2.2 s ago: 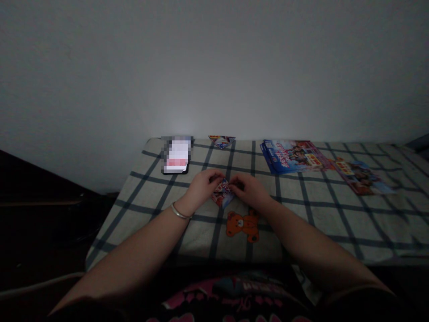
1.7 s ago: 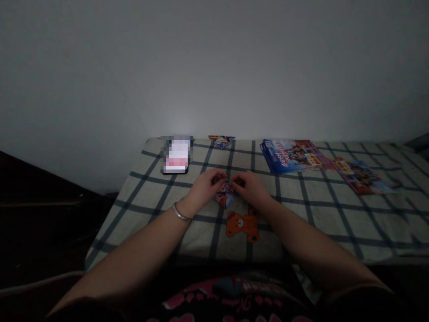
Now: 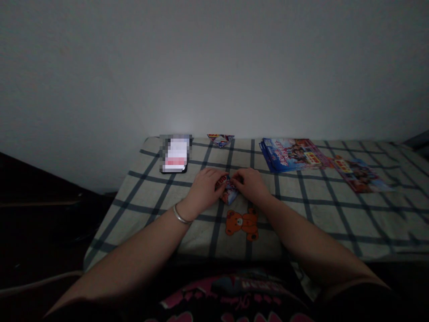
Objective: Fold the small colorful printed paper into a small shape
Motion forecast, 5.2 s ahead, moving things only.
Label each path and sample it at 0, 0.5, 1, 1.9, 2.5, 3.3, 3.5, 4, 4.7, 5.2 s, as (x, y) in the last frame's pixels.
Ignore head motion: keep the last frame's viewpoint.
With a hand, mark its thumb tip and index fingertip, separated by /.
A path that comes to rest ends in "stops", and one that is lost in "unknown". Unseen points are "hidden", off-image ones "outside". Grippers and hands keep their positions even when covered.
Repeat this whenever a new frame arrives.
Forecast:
left hand: (226, 184)/(228, 176) (227, 184)/(229, 177) (226, 183)/(227, 177) (226, 187)/(228, 183) stops
right hand: (232, 180)/(233, 182) (232, 180)/(233, 182) (232, 188)/(230, 185) (232, 188)/(231, 184) (233, 189)/(233, 186) (234, 186)/(235, 186) (233, 187)/(234, 188) (232, 190)/(230, 190) (236, 191)/(232, 192) (242, 190)/(240, 192)

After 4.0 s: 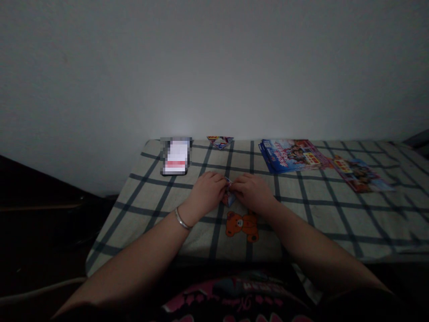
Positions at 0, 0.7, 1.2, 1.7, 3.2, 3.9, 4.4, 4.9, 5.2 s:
small colorful folded paper: (229, 193) (229, 193) (231, 192) (231, 191) (234, 185) (233, 185) stops
left hand: (225, 188)/(227, 187) (225, 187)/(225, 187) (226, 189)/(228, 186) (226, 190)/(229, 186) (225, 203)/(231, 191) (224, 204)/(230, 193) (225, 195)/(230, 185) (227, 192)/(230, 178) (227, 193)/(230, 178)
right hand: (232, 191)/(230, 191) (237, 193)/(233, 193) (242, 191)/(240, 193) (244, 191)/(241, 192) (242, 185)/(239, 180) (241, 187)/(239, 180) (239, 188)/(239, 180) (230, 192)/(229, 181) (231, 191)/(229, 177)

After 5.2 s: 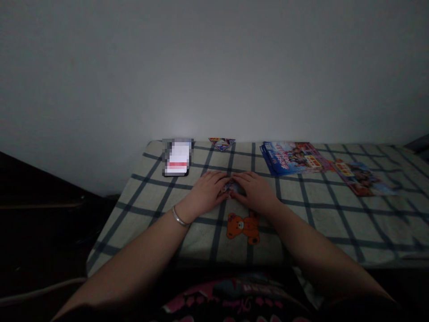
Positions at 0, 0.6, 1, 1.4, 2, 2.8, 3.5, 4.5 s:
small colorful folded paper: (231, 189) (230, 191) (227, 193) (227, 187) (231, 181) (231, 182) (229, 183) (227, 181)
left hand: (228, 194)/(231, 180) (226, 193)/(232, 184) (219, 187)/(229, 187) (218, 184)/(228, 183) (222, 183)/(229, 177) (224, 186)/(230, 179) (219, 181)/(222, 182) (225, 192)/(225, 190)
right hand: (233, 193)/(231, 179) (235, 190)/(234, 177) (235, 188)/(234, 180) (235, 191)/(231, 188) (241, 182)/(236, 181) (241, 183)/(235, 183) (240, 184)/(234, 184) (234, 196)/(229, 190)

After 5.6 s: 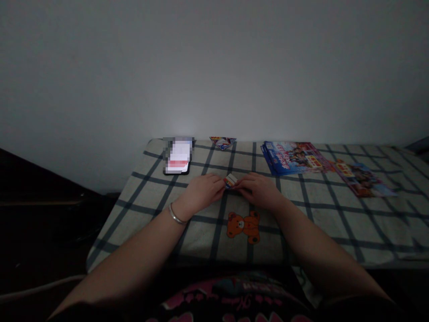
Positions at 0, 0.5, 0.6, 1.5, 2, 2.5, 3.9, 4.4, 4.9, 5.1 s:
left hand: (223, 189)/(221, 188) (223, 188)/(220, 187) (223, 187)/(220, 187) (224, 183)/(227, 180) (231, 190)/(231, 184) (231, 191)/(232, 184) (232, 190)/(234, 180) (231, 193)/(233, 179) (227, 190)/(233, 181) (230, 193)/(235, 183)
right hand: (239, 190)/(233, 191) (239, 188)/(236, 187) (239, 186)/(236, 184) (235, 183)/(237, 182) stops

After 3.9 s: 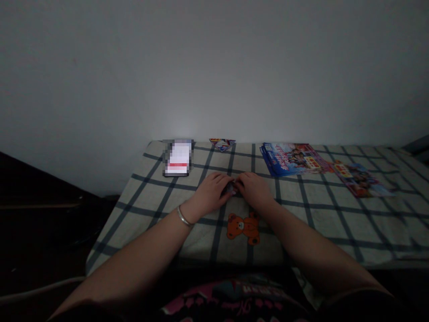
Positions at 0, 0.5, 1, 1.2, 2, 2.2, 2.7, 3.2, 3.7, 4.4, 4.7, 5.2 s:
left hand: (232, 192)/(234, 181) (231, 194)/(232, 181) (227, 191)/(233, 182) (229, 194)/(234, 185) (226, 198)/(233, 189) (225, 198)/(232, 190) (229, 197)/(234, 192) (225, 192)/(231, 190) (223, 190)/(231, 185) (227, 193)/(232, 187) stops

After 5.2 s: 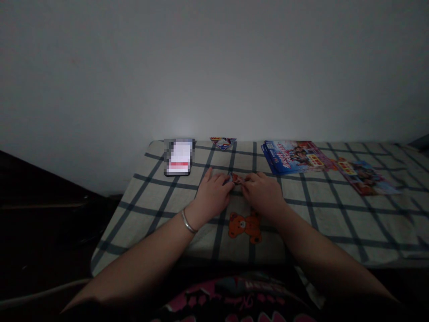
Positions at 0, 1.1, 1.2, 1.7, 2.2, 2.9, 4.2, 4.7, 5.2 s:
small colorful folded paper: (235, 180) (235, 180) (235, 180) (235, 180) (230, 182) (225, 181) (233, 188) stops
left hand: (229, 192)/(234, 187) (227, 189)/(230, 185) (226, 189)/(230, 184) (226, 189)/(233, 177) (222, 182)/(225, 179) (228, 184)/(227, 165) (229, 191)/(238, 186) (230, 196)/(236, 193) (226, 188)/(233, 184)
right hand: (243, 185)/(242, 185) (244, 182)/(248, 187) (245, 183)/(250, 187) (241, 183)/(242, 180) (235, 186)/(235, 183) (234, 188)/(234, 187) (240, 185)/(235, 181) (237, 188)/(235, 183) (233, 192)/(233, 182)

